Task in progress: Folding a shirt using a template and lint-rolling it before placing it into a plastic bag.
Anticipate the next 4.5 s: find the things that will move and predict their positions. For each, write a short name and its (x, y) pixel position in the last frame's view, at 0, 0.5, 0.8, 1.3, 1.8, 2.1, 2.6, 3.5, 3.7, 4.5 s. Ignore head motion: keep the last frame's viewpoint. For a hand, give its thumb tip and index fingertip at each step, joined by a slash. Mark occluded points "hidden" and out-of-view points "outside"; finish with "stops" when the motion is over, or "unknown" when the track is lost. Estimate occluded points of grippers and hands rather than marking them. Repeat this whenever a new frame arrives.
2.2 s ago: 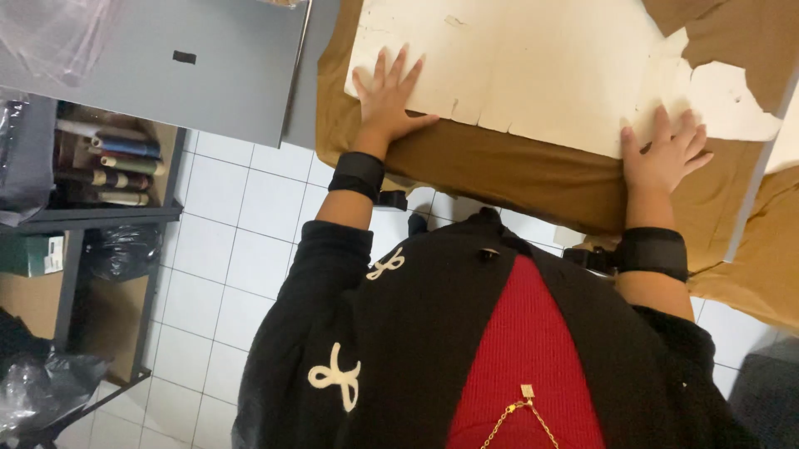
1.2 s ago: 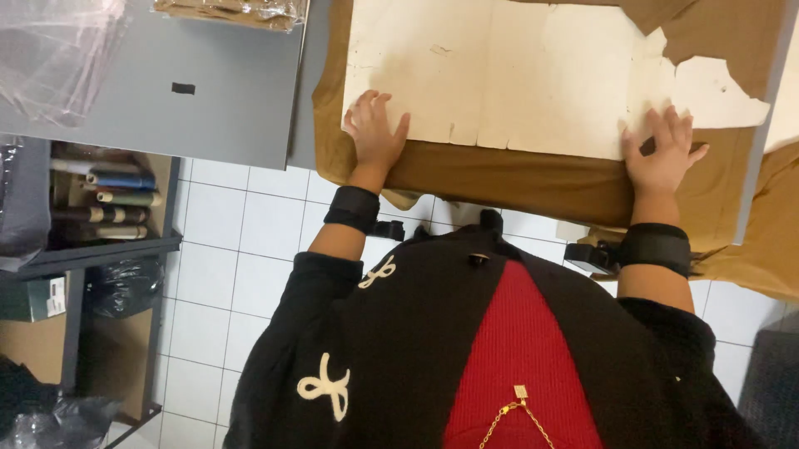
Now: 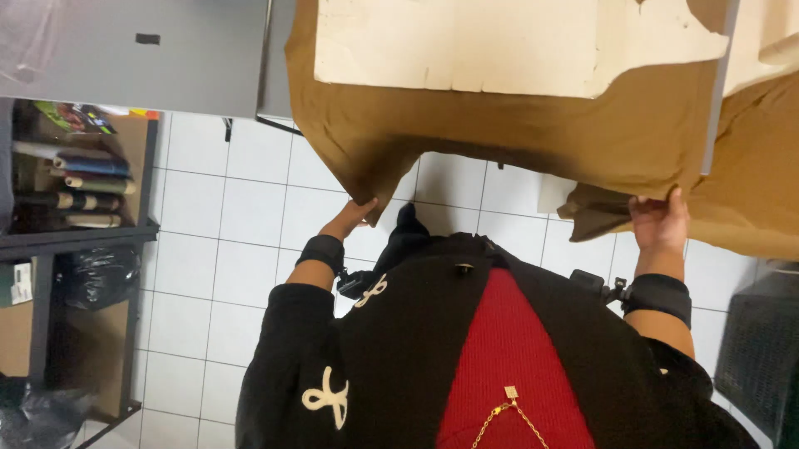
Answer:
brown long-sleeved shirt: (512, 122) (506, 117) (504, 66) (519, 54) (455, 11) (472, 15) (506, 25) (538, 38) (548, 34) (534, 49)
left hand: (377, 204)/(375, 200) (275, 132)/(290, 146) outside (342, 71)/(344, 46) (346, 65)/(340, 28) (348, 63)/(342, 26) (347, 76)/(339, 38) (358, 82)/(354, 42) (358, 81)/(354, 41) (356, 86)/(350, 49)
right hand: (684, 190)/(669, 180) (734, 129)/(723, 154) (759, 34)/(729, 45) (515, 109)/(501, 95) (399, 80)/(394, 85) outside outside outside outside outside

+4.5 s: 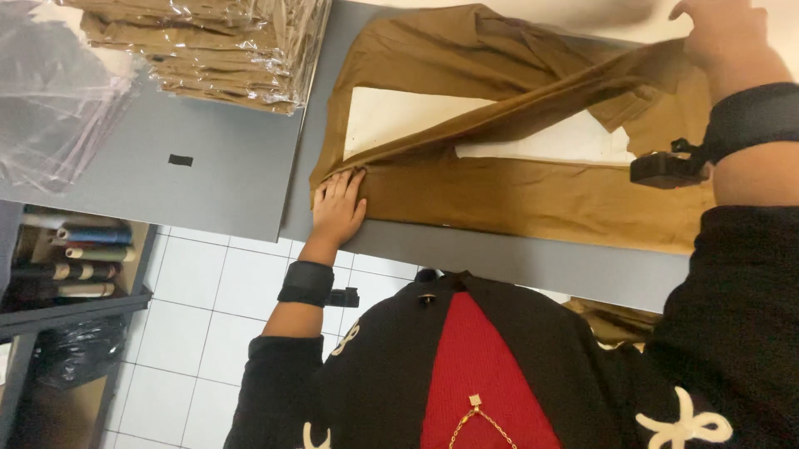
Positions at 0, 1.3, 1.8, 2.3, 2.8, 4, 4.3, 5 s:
brown long-sleeved shirt: (518, 175) (526, 159) (545, 140) (574, 131) (572, 122) (562, 109) (543, 105) (507, 107)
left hand: (364, 200)/(360, 170) (372, 199)/(358, 172) (389, 131)/(384, 117) (569, 30)/outside outside (500, 174)/(511, 157) (429, 132)/(456, 109) (370, 104)/(384, 97)
right hand: (688, 38)/(673, 24) (682, 228)/(676, 226) (682, 161)/(690, 150) (662, 47)/(660, 40) (721, 51)/(729, 30) (504, 209)/(506, 172) (508, 248)/(486, 227) (556, 227)/(547, 202)

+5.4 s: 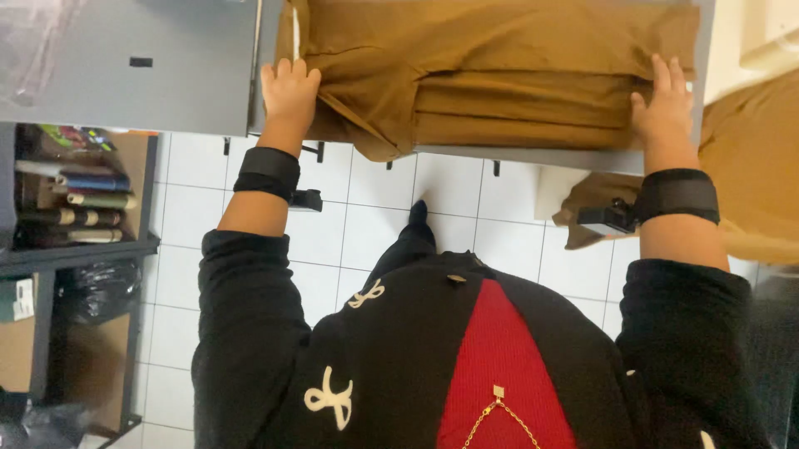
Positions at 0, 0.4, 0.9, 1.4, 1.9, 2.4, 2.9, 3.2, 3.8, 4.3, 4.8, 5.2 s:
brown long-sleeved shirt: (487, 75) (501, 69) (471, 66) (469, 61) (471, 79) (478, 77) (476, 67) (461, 64) (446, 72) (452, 76) (453, 68) (478, 81)
left hand: (309, 88)/(310, 83) (313, 100)/(319, 74) (336, 149)/(336, 150) (238, 76)/(248, 64) (282, 3)/(287, 6) outside outside (320, 138)/(322, 116) (348, 154)/(352, 148) (336, 149)/(348, 148) (340, 142)/(333, 145) (349, 138)/(338, 105)
right hand: (635, 100)/(658, 62) (649, 94)/(662, 71) (637, 80)/(653, 55) (514, 90)/(510, 80) (392, 157)/(384, 148) (397, 156)/(388, 146) (403, 151)/(387, 143) (383, 136)/(403, 126) (382, 169)/(380, 140) (363, 183)/(370, 163) (437, 192)/(432, 178) (590, 178)/(589, 147)

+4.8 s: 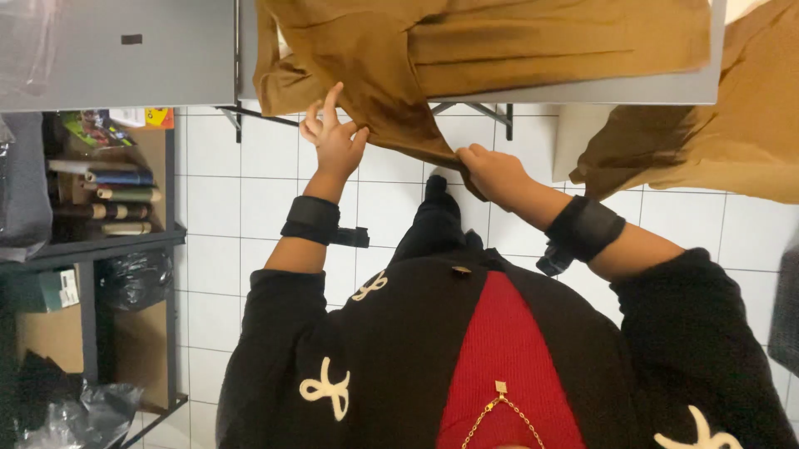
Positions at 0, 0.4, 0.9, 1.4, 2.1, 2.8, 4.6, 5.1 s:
brown long-sleeved shirt: (481, 44) (510, 54) (524, 59) (527, 58) (508, 63) (508, 76) hidden hidden
white cardboard folding template: (282, 44) (282, 44) (282, 44) (282, 44) (338, 40) (321, 49) hidden (183, 84)
left hand: (366, 130)/(358, 135) (374, 126)/(361, 92) (388, 105)/(373, 68) (383, 101)/(370, 63) (338, 66)/(346, 22) (355, 78)/(363, 59) unknown
right hand: (469, 175)/(463, 160) (637, 145)/(633, 113) (671, 79)/(691, 37) (776, 9)/outside (649, 92)/(666, 48) (645, 103)/(655, 65) unknown

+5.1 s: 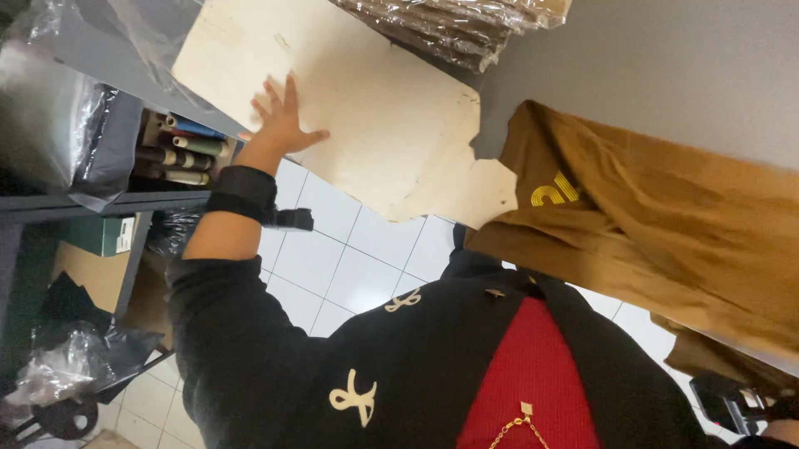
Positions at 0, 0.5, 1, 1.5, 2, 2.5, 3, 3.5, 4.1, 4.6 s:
brown long-sleeved shirt: hidden (696, 215) (680, 200) (659, 194) (664, 182) (776, 200) (656, 172) (649, 155) (627, 142) (626, 145)
white cardboard folding template: (350, 100) (273, 93) (294, 97) stops
left hand: (328, 137)/(287, 75) (380, 141)/(368, 98) (519, 208)/(500, 161) (475, 176)/(472, 140) (528, 196)/(526, 158) (539, 173)/(547, 157) (542, 178)/(550, 162) (588, 159)/(594, 145) (649, 101)/(628, 89) (628, 114)/(611, 84)

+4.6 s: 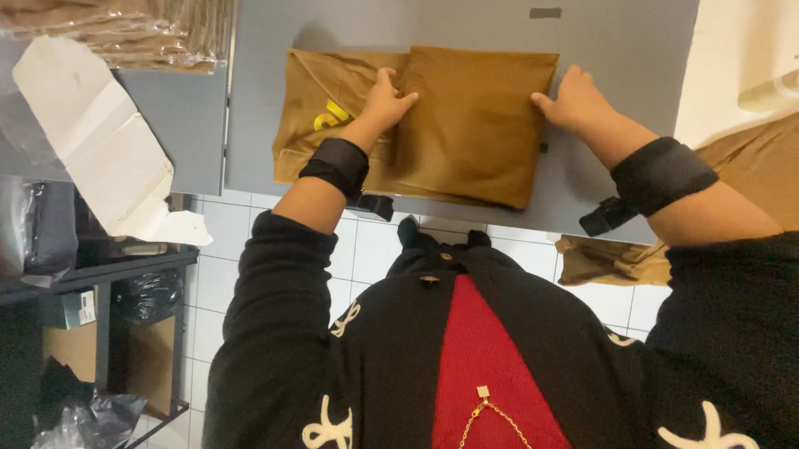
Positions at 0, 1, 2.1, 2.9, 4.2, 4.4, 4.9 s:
brown long-sleeved shirt: (418, 125) (467, 121) (568, 111) (526, 102) (469, 112) (470, 114) (393, 134)
left hand: (413, 95)/(391, 72) (367, 188)/(376, 168) (376, 194)/(386, 180) (517, 129)/(527, 80) (394, 157)/(404, 132) (382, 154)/(395, 135) (290, 119)/(296, 93)
right hand: (534, 99)/(568, 77) (490, 92)/(505, 41) (741, 85)/(745, 76) (658, 106)/(658, 79) (399, 204)/(404, 141) (399, 219)/(405, 154) (439, 158)/(429, 139)

